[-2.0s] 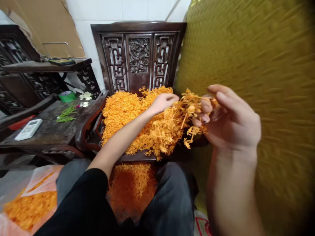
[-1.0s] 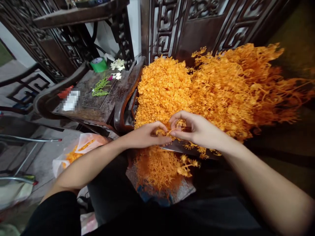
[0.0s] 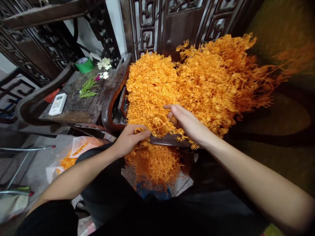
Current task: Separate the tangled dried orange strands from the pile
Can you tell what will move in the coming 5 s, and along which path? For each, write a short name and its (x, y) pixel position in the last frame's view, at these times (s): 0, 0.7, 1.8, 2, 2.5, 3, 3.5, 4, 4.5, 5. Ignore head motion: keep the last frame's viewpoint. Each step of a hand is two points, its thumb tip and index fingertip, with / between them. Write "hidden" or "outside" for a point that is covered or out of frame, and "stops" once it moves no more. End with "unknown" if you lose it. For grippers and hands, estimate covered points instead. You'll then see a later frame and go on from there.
branched orange flower sprig: (154, 130) (163, 140) (155, 143) (157, 145) (153, 141) (151, 127) (149, 127) (151, 127) (144, 121) (145, 120)
left hand: (154, 131)/(148, 140) (159, 145)/(151, 153) (153, 148)/(145, 153) (154, 147)/(143, 152) (158, 132)/(145, 140) (159, 120)/(153, 121) (144, 100)/(142, 109) (162, 117)/(156, 117) (142, 102)/(136, 107) (144, 101)/(138, 107)
right hand: (167, 112)/(162, 114) (165, 117)/(160, 126) unknown

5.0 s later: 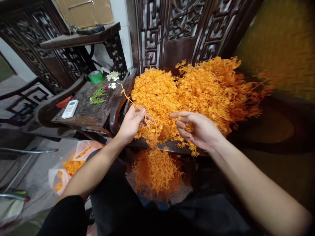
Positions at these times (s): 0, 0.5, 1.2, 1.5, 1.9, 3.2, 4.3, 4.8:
branched orange flower sprig: (148, 123) (158, 128) (150, 124) (145, 128) (138, 131) (142, 127) (155, 136) (147, 138)
left hand: (147, 107)/(142, 112) (159, 118)/(151, 118) (149, 116)/(147, 114) (150, 119)/(147, 112) (156, 125)/(151, 116) (145, 117)/(133, 109) (166, 131)/(163, 131) (152, 124)/(148, 125)
right hand: (177, 119)/(171, 116) (157, 129)/(155, 126) (169, 114)/(168, 112) (162, 119)/(159, 119) (176, 104)/(180, 112) (155, 125)/(159, 134) (175, 117)/(169, 120) (184, 108)/(185, 111)

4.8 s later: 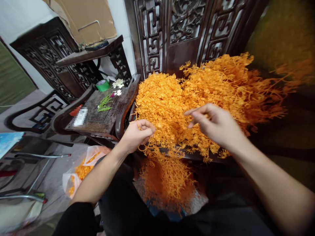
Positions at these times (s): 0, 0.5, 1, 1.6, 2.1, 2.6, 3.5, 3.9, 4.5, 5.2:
branched orange flower sprig: (152, 144) (149, 142) (147, 127) (134, 122) (133, 122) (128, 118) (158, 133) (144, 131) (155, 135) (149, 129)
left hand: (156, 130)/(153, 130) (157, 131)/(153, 132) (149, 115)/(146, 118) (144, 111)/(138, 111) (141, 113)/(135, 113) (140, 112)/(137, 113) (168, 129)/(164, 127) (153, 115)/(149, 122) (163, 137)/(151, 131) (153, 119)/(142, 120)
right hand: (190, 111)/(191, 115) (170, 109)/(167, 107) (154, 131)/(153, 131) (158, 154)/(166, 161) (187, 117)/(190, 120) (154, 74)/(155, 73) (165, 129)/(167, 137) (198, 109)/(196, 107) (165, 117)/(173, 124) (177, 105)/(183, 119)

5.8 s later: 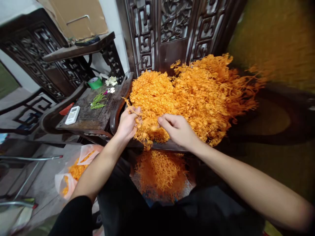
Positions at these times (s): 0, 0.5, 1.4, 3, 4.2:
branched orange flower sprig: (143, 126) (139, 118) (143, 124) (117, 110) (132, 114)
left hand: (143, 106)/(134, 111) (139, 102)/(130, 110) (138, 103)/(131, 112) (119, 95)/(112, 108) (137, 101)/(133, 110)
right hand: (156, 120)/(167, 132) (169, 116)/(171, 124) (152, 124)/(151, 127) (148, 155)/(153, 164) (154, 161)/(156, 168)

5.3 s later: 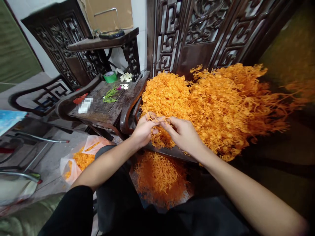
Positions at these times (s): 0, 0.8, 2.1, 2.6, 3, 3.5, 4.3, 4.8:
branched orange flower sprig: (157, 126) (167, 132) (152, 113) (163, 120) (148, 109) (160, 117) (144, 123) (139, 127)
left hand: (167, 119)/(154, 119) (188, 128)/(167, 122) (160, 102)/(154, 106) (168, 110)/(161, 112) (157, 104)/(150, 105) (161, 101)/(161, 103) (171, 128)/(165, 119) (161, 139)/(158, 133)
right hand: (161, 124)/(163, 130) (178, 129)/(187, 140) (182, 147)/(179, 149) (166, 125)/(165, 125) (153, 166)/(151, 167) (167, 134)/(166, 136) (170, 124)/(170, 118) unknown

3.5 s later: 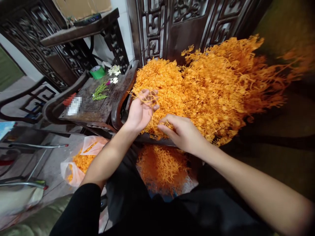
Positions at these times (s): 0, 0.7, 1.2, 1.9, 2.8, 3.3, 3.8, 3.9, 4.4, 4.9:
branched orange flower sprig: (150, 108) (135, 117) (130, 122) (137, 127) (143, 126) (132, 115) (125, 116) (126, 115) (131, 112) (130, 115)
left hand: (149, 90)/(150, 93) (163, 119)/(156, 109) (154, 131)/(151, 126) (159, 140)/(163, 116) unknown
right hand: (159, 125)/(159, 127) (162, 115)/(162, 108) unknown

